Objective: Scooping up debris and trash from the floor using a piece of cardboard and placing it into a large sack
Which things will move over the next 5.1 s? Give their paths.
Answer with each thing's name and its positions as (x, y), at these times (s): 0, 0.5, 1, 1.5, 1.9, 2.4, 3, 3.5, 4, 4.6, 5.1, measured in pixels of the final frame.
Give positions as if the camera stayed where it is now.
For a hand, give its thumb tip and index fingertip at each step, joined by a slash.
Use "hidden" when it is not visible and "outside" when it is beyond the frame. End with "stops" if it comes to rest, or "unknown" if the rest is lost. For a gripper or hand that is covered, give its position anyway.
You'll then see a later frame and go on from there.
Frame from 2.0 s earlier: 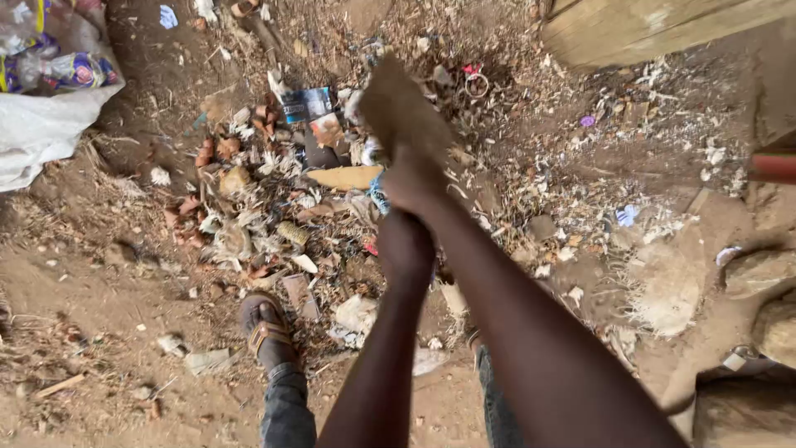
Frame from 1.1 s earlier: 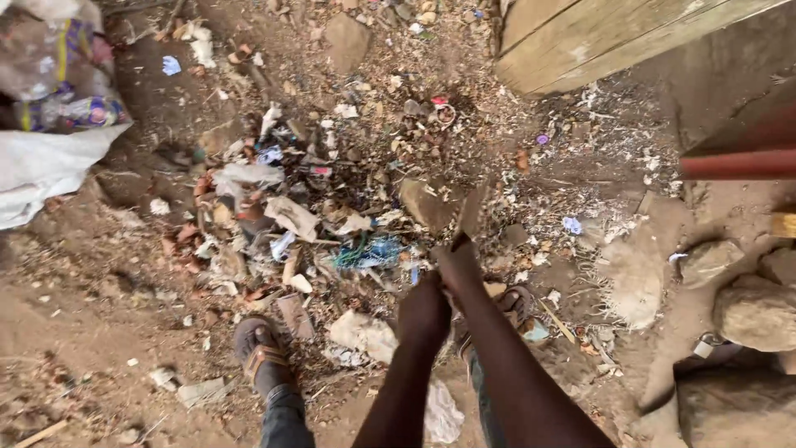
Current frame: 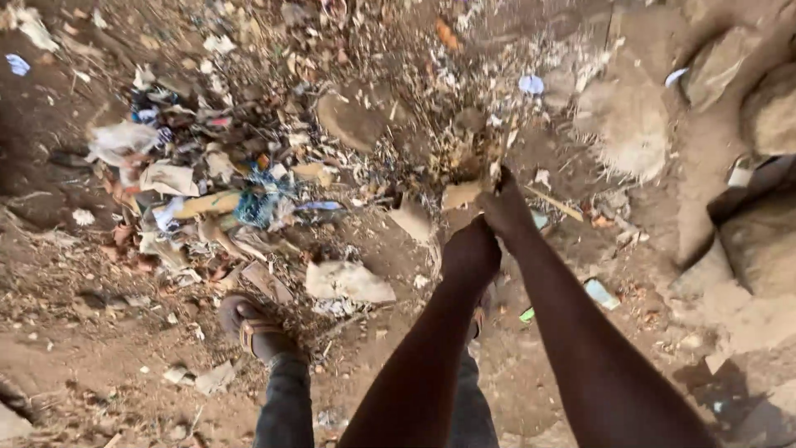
stained rectangular cardboard piece: (500, 159) (321, 201) (336, 182) (180, 169) (182, 170) (381, 290) (303, 319) (156, 253) (178, 374) (97, 269) (38, 237)
bunch of mixed paper and plastic trash: (199, 180) (199, 180) (199, 180) (199, 180) (199, 180) (199, 180) (199, 180) (162, 165) (137, 176) (165, 166) (152, 137)
left hand: (490, 238)/(489, 241) (289, 318)/(296, 317) (315, 279)/(317, 279) (199, 301)/(201, 299) (201, 299)/(203, 289) (331, 398)/(349, 355) (247, 370)/(266, 350) (69, 324)/(99, 298) (93, 402)/(141, 393) (52, 276)/(66, 280) outside/(13, 246)
right hand: (469, 207)/(493, 172) (283, 262)/(306, 207) (294, 231)/(334, 209) (136, 244)/(181, 194) (127, 231)/(171, 190) (371, 297)/(369, 289) (298, 320)/(300, 315) (157, 256)/(183, 248) (187, 373)/(207, 368) (109, 261)/(135, 253) (63, 228)/(85, 217)

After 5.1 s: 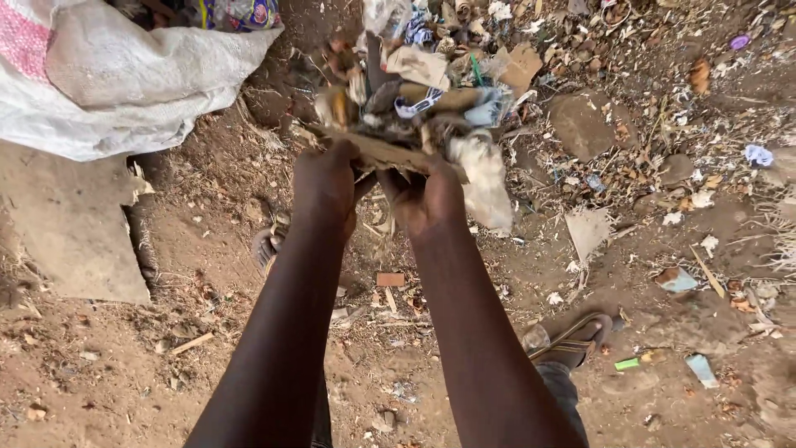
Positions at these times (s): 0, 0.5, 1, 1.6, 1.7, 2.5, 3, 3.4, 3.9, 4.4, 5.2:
stained rectangular cardboard piece: (386, 152) (412, 242) (466, 171) (422, 277) (408, 306) (431, 313) (446, 331) (491, 259) (291, 232) (422, 208) (629, 166)
bunch of mixed paper and plastic trash: (417, 81) (439, 78) stops
left hand: (364, 145)/(359, 152) (385, 264)/(375, 261) (434, 175)/(432, 179) (390, 305)/(394, 300) (378, 327)/(386, 323) (423, 341)/(411, 325) (424, 347)/(418, 348) (462, 282)/(448, 278) (276, 254)/(271, 259) (397, 257)/(395, 259) (386, 219)/(379, 222)
right hand: (413, 152)/(411, 146) (424, 254)/(431, 256) (482, 165)/(486, 165) (436, 301)/(439, 284) (426, 328)/(431, 314) (441, 309)/(447, 308) (474, 337)/(467, 342) (510, 278)/(505, 274) (317, 243)/(310, 243) (482, 252)/(440, 254) (616, 193)/(615, 202)

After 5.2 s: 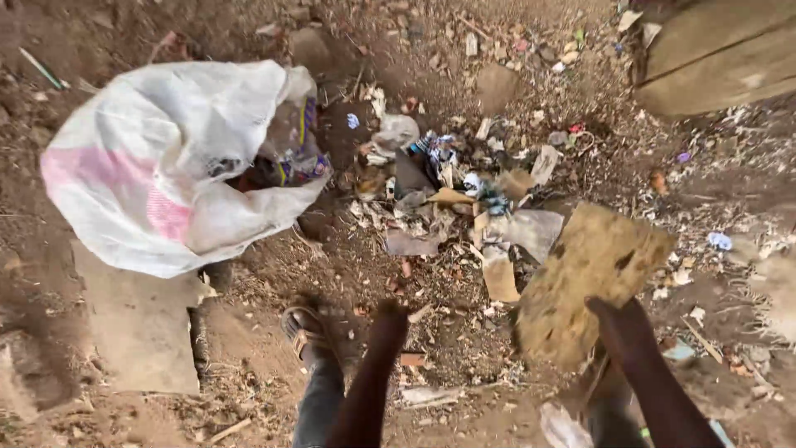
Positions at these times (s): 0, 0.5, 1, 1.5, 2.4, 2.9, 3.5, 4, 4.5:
stained rectangular cardboard piece: (591, 280) (592, 131) (549, 199) (478, 186) (478, 186) (478, 186) (478, 186) hidden hidden
white woven sack with pink stripe: (180, 168) (180, 168) (162, 181) (246, 207) (283, 211) (254, 230) (264, 231) (259, 219) (252, 194)
left hand: (409, 311)/(402, 313) (395, 197)/(375, 199) (307, 206)/(278, 154) (364, 288)/(357, 287) (213, 232)/(210, 239) (52, 322)/(57, 327) (170, 269)/(172, 306) (176, 285)/(185, 287) (97, 281)/(115, 303)
right hand: (585, 299)/(586, 303) (593, 156)/(591, 156) (546, 199)/(551, 191) (351, 198)/(349, 207) (383, 174)/(366, 187) (362, 160)/(357, 167) (306, 224)/(321, 210) (208, 171)/(247, 148) (226, 102)/(247, 85)

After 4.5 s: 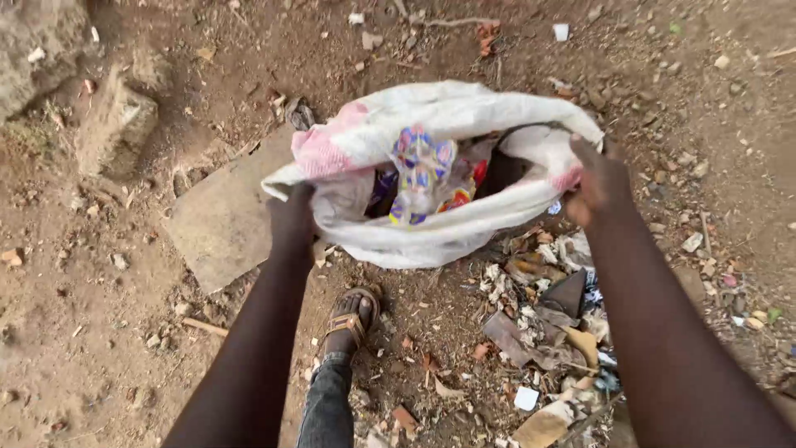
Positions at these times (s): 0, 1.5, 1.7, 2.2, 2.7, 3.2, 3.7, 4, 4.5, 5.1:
stained rectangular cardboard piece: hidden (670, 396) (720, 430) (758, 410) (666, 359) (645, 339) (630, 342) (622, 370) (738, 392) outside
bunch of mixed paper and plastic trash: (560, 317) (560, 317) (560, 317) (560, 317) (560, 317) (551, 307) (509, 316) (516, 331) (603, 343) (582, 160)
left hand: (333, 167)/(302, 182) (615, 417)/(610, 399) outside (642, 295)/(657, 263) (557, 279)/(524, 261) (544, 289)/(513, 279) (502, 301)/(489, 309) (536, 322)/(515, 315) (629, 322)/(609, 308) (664, 105)/(625, 87)
right hand: (569, 139)/(582, 136) (657, 442)/(642, 436) (669, 420)/(660, 425) (743, 431)/(740, 409) (645, 403)/(648, 371) (609, 380)/(614, 346) (586, 389)/(577, 346) (588, 405)/(570, 373) (683, 437)/(667, 395) (655, 305)/(683, 295)

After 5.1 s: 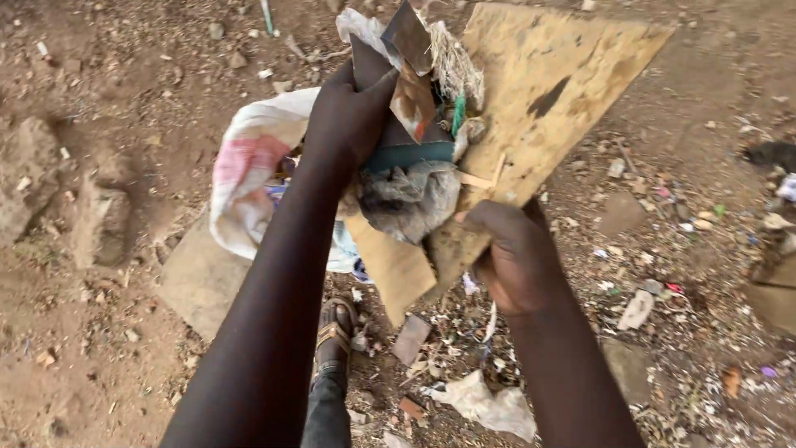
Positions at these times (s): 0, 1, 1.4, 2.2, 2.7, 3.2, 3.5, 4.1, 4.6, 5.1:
stained rectangular cardboard piece: (541, 112) (459, 179) (605, 258) (512, 324) (642, 321) (565, 323) (615, 292) (646, 270) (618, 263) (618, 263)
torn tan cardboard piece: hidden hidden hidden (503, 249) (503, 249) (503, 249) (502, 244) (549, 284) (509, 262) (542, 277)
bunch of mixed paper and plastic trash: (410, 131) (350, 164) (337, 198) stops
heap of dry leaves and small scraps: (507, 243) (507, 243) (507, 243) (471, 321) (523, 331) (524, 319) (575, 312) stops
left hand: (399, 72)/(395, 67) (386, 220)/(372, 192) (374, 229)/(366, 191) (420, 342)/(401, 333) (437, 315)/(415, 317) (442, 313)/(419, 307) (487, 262)/(479, 242) (500, 303)/(508, 300) (460, 280)/(461, 269) (469, 276)/(475, 254)
right hand: (459, 221)/(474, 206) (434, 222)/(449, 214) (582, 317)/(596, 319) (510, 354)/(494, 324) (631, 354)/(637, 332) (580, 374)/(569, 334) (632, 345)/(629, 308) (581, 313)/(599, 279) (599, 299)/(614, 284) (580, 291)/(569, 264)

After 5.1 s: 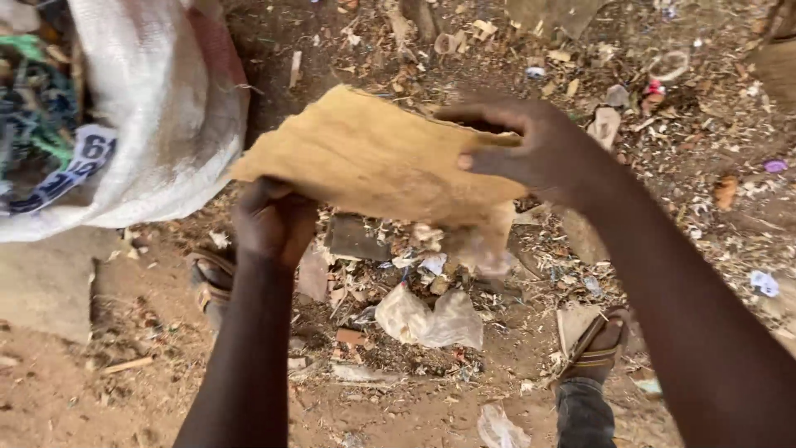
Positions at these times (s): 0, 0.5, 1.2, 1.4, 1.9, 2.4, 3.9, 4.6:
torn tan cardboard piece: (379, 159) (476, 146) (467, 168) (478, 152) (505, 126) (446, 179) (325, 247) (438, 249)
heap of dry leaves and small scraps: (404, 255) (404, 255) (386, 240) (398, 232) (417, 231) (415, 225) (343, 257) (352, 239)
left hand: (291, 188)/(296, 144) (294, 248)/(263, 260) (312, 249)/(289, 257) (308, 247)/(300, 254) (317, 255)/(319, 257) (323, 234)/(319, 246) (303, 251)/(305, 261) (310, 251)/(307, 250)
right hand: (463, 163)/(440, 113) (506, 206)/(514, 142) (442, 234)/(457, 182) (467, 223)/(478, 160) (529, 166)/(525, 138) (461, 234)/(459, 195) (349, 308)/(348, 259) (474, 247)/(486, 241)

